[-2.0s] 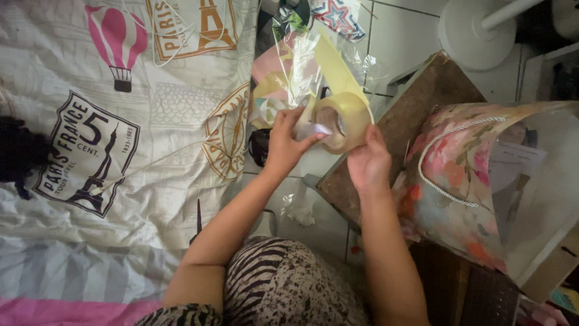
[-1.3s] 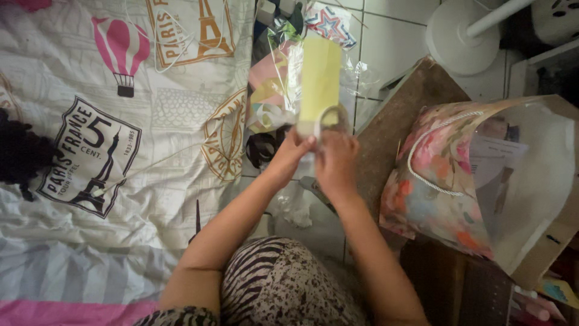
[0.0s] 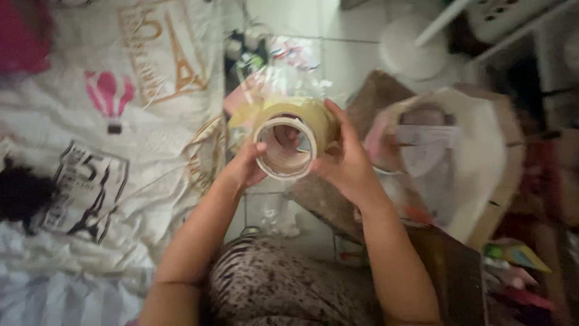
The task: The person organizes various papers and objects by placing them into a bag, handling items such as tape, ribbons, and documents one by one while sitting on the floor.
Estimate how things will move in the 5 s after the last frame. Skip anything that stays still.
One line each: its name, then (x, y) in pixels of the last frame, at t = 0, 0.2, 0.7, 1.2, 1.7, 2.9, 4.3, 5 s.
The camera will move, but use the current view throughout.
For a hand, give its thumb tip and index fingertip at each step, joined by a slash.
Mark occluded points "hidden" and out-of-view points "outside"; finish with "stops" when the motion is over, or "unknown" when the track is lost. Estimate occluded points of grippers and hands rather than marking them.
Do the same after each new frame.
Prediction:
stack of clear and white tape rolls: (291, 139) (391, 149) (459, 155) (420, 139) (385, 150) hidden hidden hidden
black ribbon roll: (244, 169) (244, 169) (244, 169) (244, 169) (244, 169) (249, 172) (260, 147) (315, 105)
floral paper gift bag: (445, 163) (445, 163) (423, 160) (414, 158) (425, 160) (432, 162) stops
yellow paper in clear plastic wrap: (246, 112) (273, 129) stops
left hand: (264, 144)/(287, 121) (370, 163)/(362, 105) (417, 153)/(442, 120) (385, 157)/(407, 124) (391, 159)/(411, 116) (245, 155)/(248, 146) (249, 151)/(251, 148) (307, 115)/(294, 93)
right hand: (326, 156)/(327, 104) (394, 159)/(430, 106) (473, 152)/(481, 126) (427, 131)/(449, 111) (384, 138)/(402, 130) (269, 144)/(270, 146) (247, 157)/(255, 128) (323, 131)/(318, 96)

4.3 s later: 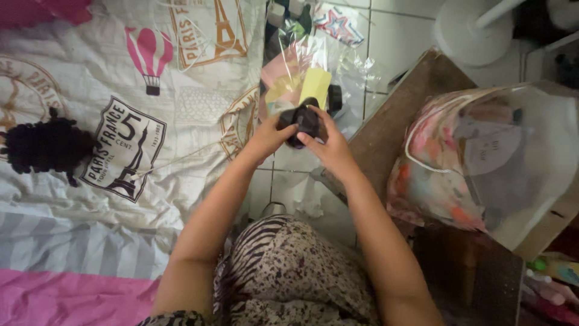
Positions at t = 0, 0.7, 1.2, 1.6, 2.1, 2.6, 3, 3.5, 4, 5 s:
black ribbon roll: (302, 124) (406, 107) (418, 108) (429, 112) (450, 113) (434, 111) (436, 120) (432, 105) (433, 115) (422, 119)
left hand: (297, 128)/(296, 125) (383, 98)/(369, 71) (417, 98)/(414, 78) (397, 87)/(405, 71) (418, 95)/(422, 58) (410, 95)/(413, 72) (416, 94)/(426, 72) (402, 76)/(423, 61) (400, 75)/(421, 70) (396, 81)/(413, 80)
right hand: (299, 136)/(310, 105) (400, 118)/(402, 78) (434, 109)/(408, 120) (441, 123)/(436, 102) (441, 121)/(432, 118) (434, 120)/(420, 104) (436, 126)/(413, 117) (422, 121)/(411, 109) (415, 136)/(415, 115) (413, 137)/(402, 127)

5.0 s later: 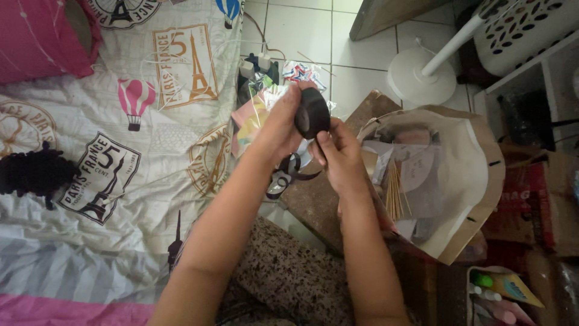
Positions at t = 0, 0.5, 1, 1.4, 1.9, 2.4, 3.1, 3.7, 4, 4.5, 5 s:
black ribbon roll: (312, 113) (313, 111) (322, 111) (322, 113) (320, 117) (323, 110) (315, 117) (305, 104) (308, 102) (324, 114) (317, 114)
left hand: (296, 90)/(319, 94) (292, 78)/(315, 89) (328, 102)/(329, 90) (314, 90)/(325, 93) (310, 100)/(323, 94) (313, 91)/(334, 97) (315, 94)/(322, 102) (297, 91)/(307, 84) (298, 85)/(307, 82) (311, 92)/(328, 94) (305, 94)/(321, 93)
right hand: (322, 134)/(316, 129) (320, 132)/(318, 123) (330, 125)/(323, 122) (327, 125)/(326, 118) (337, 133)/(329, 127) (328, 121)/(324, 118) (311, 124)/(318, 115) (330, 133)/(327, 137) (324, 134)/(322, 129) (334, 133)/(331, 127) (321, 134)/(320, 126)

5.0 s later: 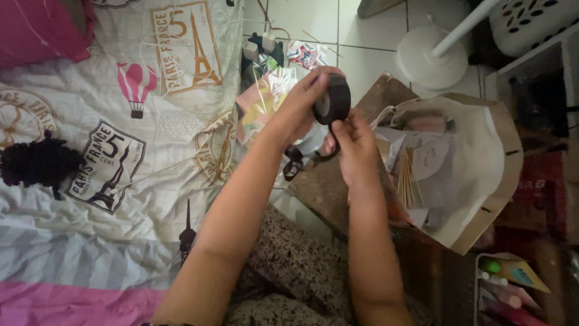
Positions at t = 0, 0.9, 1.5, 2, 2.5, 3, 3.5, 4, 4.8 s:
left hand: (320, 78)/(336, 77) (333, 93)/(345, 72) (335, 93)/(346, 82) (325, 81)/(339, 69) (332, 87)/(340, 64) (311, 72)/(333, 77) (333, 90)/(345, 71) (330, 100)/(341, 75) (332, 93)/(341, 72)
right hand: (335, 121)/(334, 112) (351, 121)/(342, 119) (356, 122)/(346, 123) (341, 120)/(337, 108) (347, 117)/(340, 112) (342, 122)/(336, 111) (351, 125)/(343, 115) (350, 125)/(343, 118) (351, 122)/(347, 112)

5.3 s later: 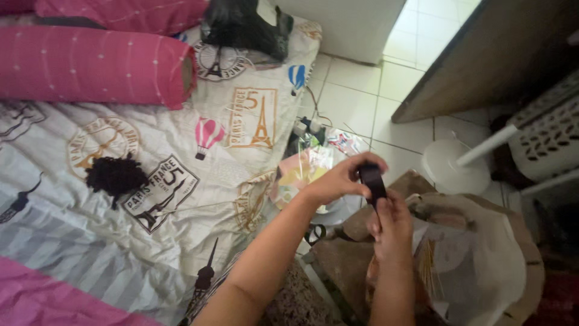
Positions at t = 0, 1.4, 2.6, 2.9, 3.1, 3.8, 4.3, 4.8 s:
black ribbon roll: (372, 182) (364, 182) (349, 164) (342, 170) (343, 172) (355, 193) (357, 189) (349, 181)
left hand: (370, 193)/(381, 167) (360, 178)/(370, 161) (343, 162)/(345, 141) (338, 162)/(343, 148) (341, 166)/(346, 152) (355, 211)/(362, 190) (359, 208)/(366, 188) (354, 183)/(363, 169)
right hand: (383, 202)/(381, 193) (370, 202)/(368, 192) (386, 201)/(378, 203) (393, 205)/(386, 206) (399, 204)/(393, 210) (385, 211)/(382, 213) (395, 209)/(396, 214) (411, 213)/(409, 216)

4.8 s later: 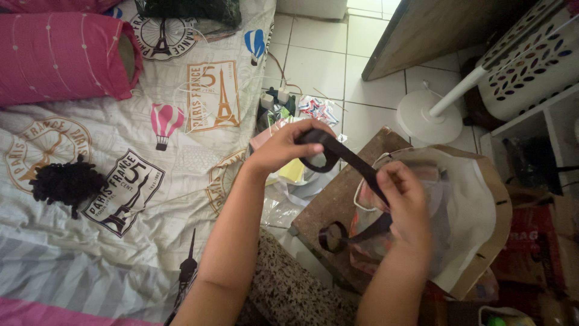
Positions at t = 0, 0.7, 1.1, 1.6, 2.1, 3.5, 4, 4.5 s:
black ribbon roll: (318, 150) (343, 148) (346, 156) (345, 159) (343, 151) (348, 144) (358, 156) (355, 145)
left hand: (322, 153)/(330, 137) (322, 128)/(346, 122) (347, 168)/(356, 139) (341, 166)/(354, 136) (339, 149)/(342, 127) (330, 131)/(347, 125) (336, 140)/(351, 135) (338, 137)/(342, 131)
right hand: (383, 175)/(381, 178) (353, 169)/(353, 159) (359, 173)/(360, 163) (360, 176)/(358, 167) (355, 172)/(359, 155) (352, 171)/(354, 154) (379, 176)/(368, 167) (378, 156)/(378, 137)

